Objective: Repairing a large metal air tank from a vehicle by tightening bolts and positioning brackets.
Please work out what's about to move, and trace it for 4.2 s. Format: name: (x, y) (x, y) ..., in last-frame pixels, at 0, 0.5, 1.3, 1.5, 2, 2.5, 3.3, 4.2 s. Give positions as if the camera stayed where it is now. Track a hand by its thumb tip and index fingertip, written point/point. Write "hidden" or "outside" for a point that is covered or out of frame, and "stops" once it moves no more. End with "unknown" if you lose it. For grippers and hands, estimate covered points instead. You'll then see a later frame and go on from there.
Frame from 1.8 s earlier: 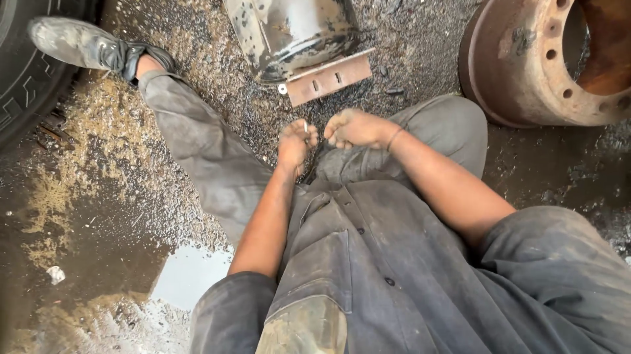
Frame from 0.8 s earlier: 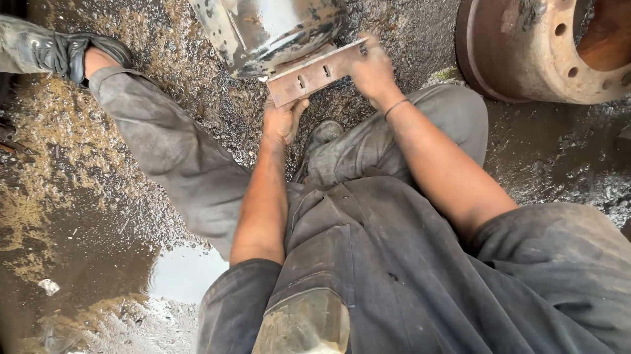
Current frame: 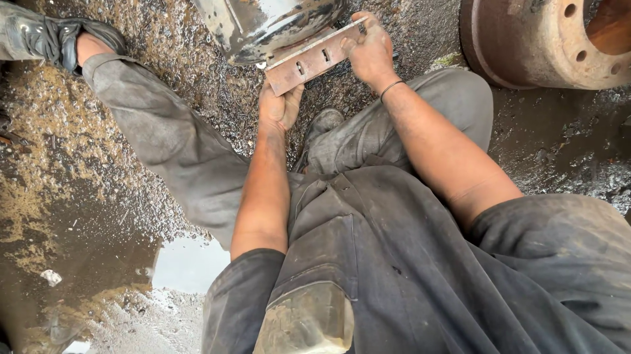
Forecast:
rusty slotted angle bracket: (314, 58) (314, 60) (312, 61) (310, 61) (302, 62) (287, 71) stops
silver bolt: (300, 68) (301, 69) (301, 72) (299, 68) (294, 63) (286, 70) stops
small silver nut: hidden hidden hidden hidden hidden (315, 84) (293, 72) (284, 80)
left hand: (281, 71)/(284, 62) (285, 68)/(299, 64) (291, 74)/(299, 65) (292, 72)/(299, 64) (288, 70)/(293, 61) (281, 76)/(290, 67) (286, 82)/(291, 74) (284, 84)/(290, 75)
right hand: (346, 43)/(354, 18) (346, 41)/(355, 16) (341, 40)/(352, 16) (340, 43)/(351, 17) (356, 48)/(351, 44) (314, 77)/(301, 73) (289, 78)/(286, 66) (285, 84)/(279, 75)

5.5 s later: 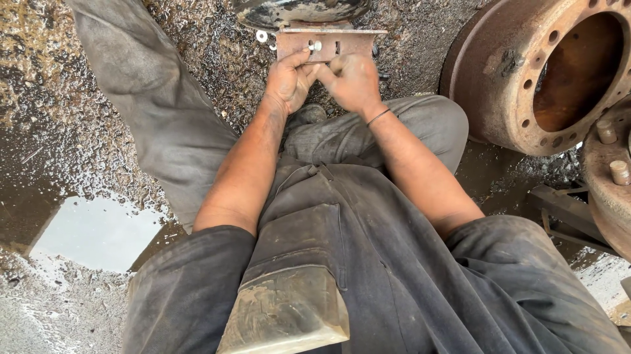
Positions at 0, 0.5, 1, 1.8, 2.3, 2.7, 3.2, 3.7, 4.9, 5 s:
left hand: (305, 50)/(317, 46) (304, 48)/(315, 45) (306, 47)/(319, 45) (306, 47)/(317, 46) (306, 49)/(317, 46) (306, 48)/(317, 47) (303, 46)/(315, 46) (304, 47)/(317, 46) (302, 55)/(309, 54) (299, 52)/(306, 53)
right hand: (314, 68)/(325, 63) (319, 67)/(328, 62) (314, 69)/(327, 71) (310, 67)/(322, 54) (316, 68)/(326, 63) (309, 68)/(321, 55) (316, 66)/(327, 67) (310, 70)/(322, 75) (310, 61)/(313, 44) (310, 62)/(313, 53)

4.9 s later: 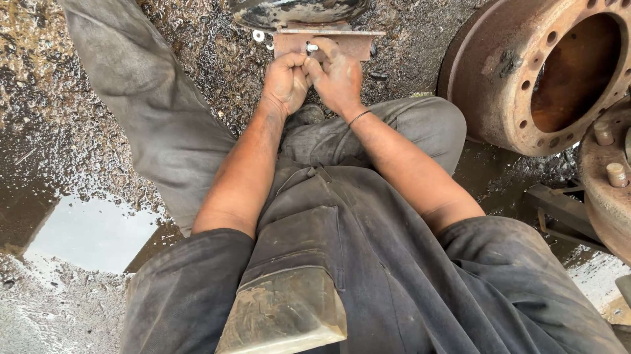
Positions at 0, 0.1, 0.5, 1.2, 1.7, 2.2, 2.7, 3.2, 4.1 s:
rusty slotted angle bracket: (323, 43) (323, 44) (324, 44) (326, 47) (326, 46) (326, 45) (325, 46) (326, 47) (342, 54)
silver bolt: (312, 47) (311, 48) (312, 47) (314, 52) (315, 49) (314, 48) (315, 50) (309, 54) (330, 54)
left hand: (302, 54)/(309, 53) (299, 51)/(306, 53) (300, 49)/(307, 51) (302, 50)/(313, 52) (301, 46)/(313, 48) (300, 45)/(317, 52) (299, 47)/(316, 50) (300, 50)/(314, 47) (285, 110)/(267, 85)
right hand: (310, 60)/(314, 43) (310, 62)/(313, 52) (310, 60)/(314, 44) (311, 54)/(316, 45) (311, 51)/(316, 45) (310, 51)/(322, 52) (310, 51)/(316, 49) (310, 49)/(316, 53) (307, 69)/(309, 61)

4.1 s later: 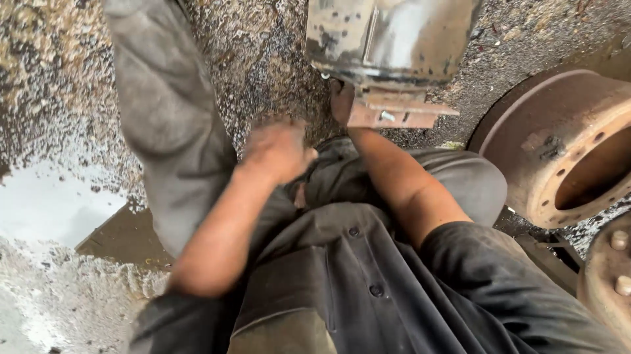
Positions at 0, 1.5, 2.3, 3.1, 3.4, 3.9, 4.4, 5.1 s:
silver bolt: hidden (317, 104) (316, 151) (307, 157) (313, 154) (303, 165) (308, 148) (309, 156)
left hand: (313, 151)/(298, 119) (302, 117)/(291, 102) (313, 145)/(320, 143) (295, 141)/(290, 148) (300, 146)/(303, 148) (291, 142)/(298, 154) (295, 132)/(298, 134) (301, 136)/(309, 144)
right hand: (335, 83)/(339, 75) (324, 111)/(326, 109) (325, 152)/(322, 155) (307, 173)/(309, 169) (309, 169)/(313, 161) (304, 180)/(306, 174) (306, 167)/(308, 161) (309, 168)/(310, 163)

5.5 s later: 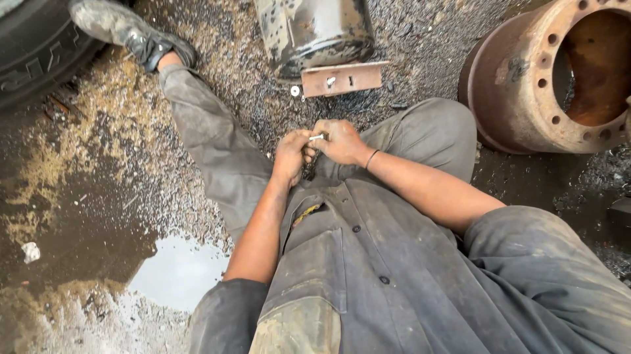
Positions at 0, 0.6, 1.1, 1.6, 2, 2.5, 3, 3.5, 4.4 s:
rusty slotted angle bracket: (342, 79) (342, 79) (342, 79) (342, 79) (342, 79) (342, 79) (342, 79) (342, 79) (329, 77)
silver bolt: (317, 138) (314, 132) (316, 132) (317, 129) (317, 131) (319, 130) (321, 127) (358, 89) (344, 77)
left hand: (306, 134)/(313, 134) (302, 125)/(308, 139) (304, 125)/(310, 139) (304, 125)/(311, 138) (307, 127)/(313, 139) (308, 126)/(314, 138) (308, 123)/(315, 136) (312, 117)/(315, 126) (328, 99)/(334, 96)
right hand: (313, 142)/(315, 138) (315, 134)/(315, 130) (315, 134)/(315, 128) (317, 133)/(315, 128) (315, 132)/(317, 131) (316, 134)/(318, 132) (317, 131)/(317, 126) (352, 92)/(351, 90) (346, 79)/(347, 74)

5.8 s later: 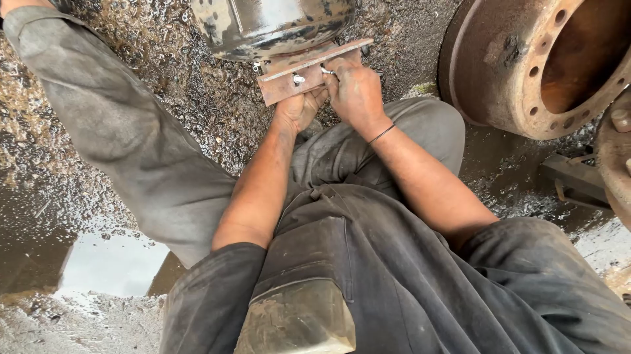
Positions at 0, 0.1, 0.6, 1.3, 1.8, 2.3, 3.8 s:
rusty slotted angle bracket: (312, 73) (311, 73) (310, 71) (309, 73) (320, 59) stops
left hand: (311, 70)/(319, 67) (312, 69)/(319, 65) (311, 67)/(323, 66) (312, 67)/(319, 64) (306, 81)/(315, 83) (303, 83)/(309, 83) (316, 73)/(321, 77)
right hand: (326, 76)/(329, 68) (327, 77)/(330, 71) (327, 72)/(329, 68) (326, 72)/(329, 66) (334, 90)/(328, 85) (324, 68)/(319, 63) (330, 50)/(318, 57)

